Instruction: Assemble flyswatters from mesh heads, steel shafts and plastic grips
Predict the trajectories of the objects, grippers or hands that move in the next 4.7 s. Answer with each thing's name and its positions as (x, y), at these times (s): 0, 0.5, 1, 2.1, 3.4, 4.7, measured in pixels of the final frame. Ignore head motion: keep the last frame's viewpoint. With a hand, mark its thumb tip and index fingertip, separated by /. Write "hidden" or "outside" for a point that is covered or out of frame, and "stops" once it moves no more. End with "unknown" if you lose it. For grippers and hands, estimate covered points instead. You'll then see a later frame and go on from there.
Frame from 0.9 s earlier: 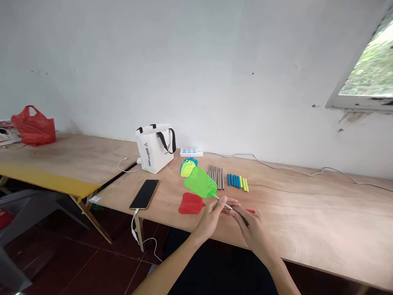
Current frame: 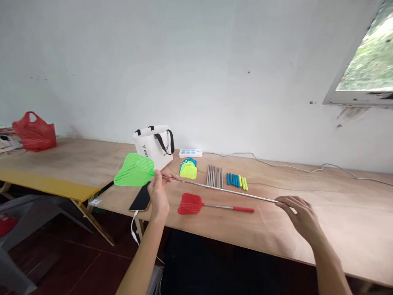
green flyswatter: (200, 184) (204, 187) (206, 187) (209, 204) (202, 189) (214, 204)
left hand: (160, 169)/(170, 179) (163, 169)/(173, 178) (164, 171)/(176, 180) (219, 196)/(234, 203) (197, 180)/(204, 189) (224, 200)/(234, 202)
right hand: (278, 204)/(275, 205) (281, 207)/(279, 207) (284, 208)/(284, 210) (243, 210)/(239, 212) (249, 205)/(249, 214) (237, 211)/(235, 216)

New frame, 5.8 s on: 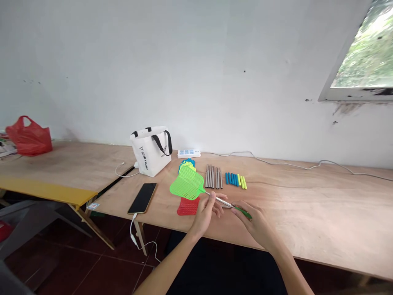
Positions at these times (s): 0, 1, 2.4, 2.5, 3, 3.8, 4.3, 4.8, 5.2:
red flyswatter: (212, 206) (212, 206) (213, 198) (211, 196) (199, 191) (193, 186) (198, 194) (209, 204) (210, 196)
left hand: (216, 192)/(227, 197) (231, 220)/(229, 228) (222, 200)/(229, 209) (218, 197)/(225, 202) (202, 188)/(210, 196) (148, 170)/(157, 179) (187, 184)/(199, 189) (212, 198)/(225, 203) (228, 202)/(233, 200)
right hand: (233, 209)/(232, 212) (227, 197)/(225, 201) (241, 204)/(239, 205) (240, 204)/(238, 205) (233, 208)/(230, 207) (265, 204)/(262, 205) (247, 208)/(244, 212) (235, 213)/(228, 210) (232, 208)/(226, 210)

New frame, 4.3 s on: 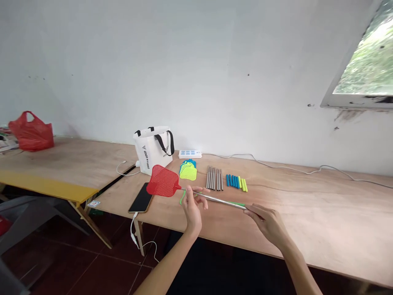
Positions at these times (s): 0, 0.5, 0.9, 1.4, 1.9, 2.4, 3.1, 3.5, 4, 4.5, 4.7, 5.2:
red flyswatter: (200, 195) (211, 205) (212, 197) (207, 195) (206, 195) (192, 185) (200, 189) (207, 195) (209, 201) (213, 199) (211, 199) (192, 187)
left hand: (190, 184)/(201, 190) (215, 199)/(227, 205) (231, 204)/(235, 202) (211, 191)/(222, 199) (202, 185)/(209, 197) (147, 166)/(154, 177) (178, 175)/(187, 185) (199, 186)/(210, 193) (220, 201)/(234, 209) (219, 195)/(228, 203) (213, 192)/(220, 203) (147, 169)/(154, 180)
right hand: (249, 210)/(246, 214) (237, 215)/(229, 211) (234, 210)/(228, 212) (235, 211)/(229, 210) (237, 210)/(234, 212) (269, 206)/(267, 207) (259, 209)/(258, 212) (240, 210)/(238, 212) (229, 214)/(222, 215) (233, 211)/(226, 204) (233, 211)/(227, 212) (270, 206)/(268, 208)

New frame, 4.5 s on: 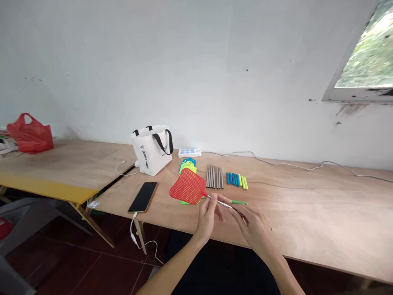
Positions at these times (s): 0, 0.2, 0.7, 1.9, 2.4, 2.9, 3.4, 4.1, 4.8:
red flyswatter: (212, 198) (210, 198) (191, 187) (203, 197) (196, 206) (195, 201) (192, 206) (205, 198) (209, 198)
left hand: (217, 194)/(228, 202) (212, 191)/(219, 202) (144, 169)/(152, 180) (154, 176)/(161, 194) (189, 189)/(196, 213) (192, 183)/(200, 205) (195, 193)/(215, 214) (211, 192)/(227, 202) (218, 196)/(234, 203)
right hand: (232, 210)/(225, 203) (233, 210)/(227, 210) (270, 204)/(268, 206) (281, 210)/(283, 215) (215, 217)/(217, 226) (228, 213)/(226, 219) (224, 220)/(224, 230) (229, 214)/(226, 220) (232, 213)/(225, 209)

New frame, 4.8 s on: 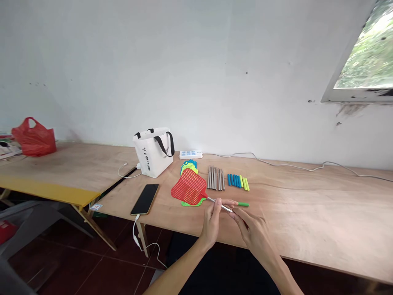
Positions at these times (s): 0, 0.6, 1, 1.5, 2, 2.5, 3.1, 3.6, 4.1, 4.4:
red flyswatter: (211, 199) (209, 195) (209, 194) (215, 199) (215, 206) (213, 205) (212, 206) (212, 206) (213, 206) (216, 203)
left hand: (219, 197)/(235, 205) (216, 193)/(226, 201) (216, 191)/(224, 200) (228, 201)/(227, 201) (224, 204)/(224, 206) (227, 207)/(233, 210) (237, 222)/(235, 230) (232, 217)/(226, 228) (217, 210)/(224, 208) (207, 208)/(220, 201)
right hand: (234, 214)/(227, 210) (233, 210)/(227, 206) (235, 211)/(231, 209) (244, 204)/(242, 207) (240, 208)/(237, 209) (239, 208)/(236, 209) (237, 210)/(234, 208) (236, 210)/(234, 208) (239, 210)/(233, 206) (242, 208)/(234, 203)

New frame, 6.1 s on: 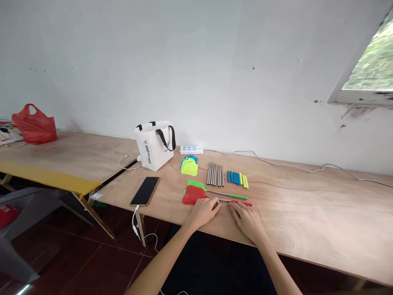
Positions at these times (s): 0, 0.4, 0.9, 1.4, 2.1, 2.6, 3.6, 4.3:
left hand: (220, 205)/(219, 208) (220, 205)/(218, 208) (220, 205)/(218, 208) (221, 205)/(218, 208) (223, 204)/(216, 214) (241, 222)/(232, 195) (237, 212)/(231, 195) (240, 219)/(227, 189)
right hand: (234, 208)/(229, 206) (234, 209)/(229, 206) (247, 213)/(243, 217) (245, 217)/(241, 220) (237, 213)/(230, 216) (226, 217)/(221, 199) (224, 220)/(218, 200) (222, 219)/(227, 197)

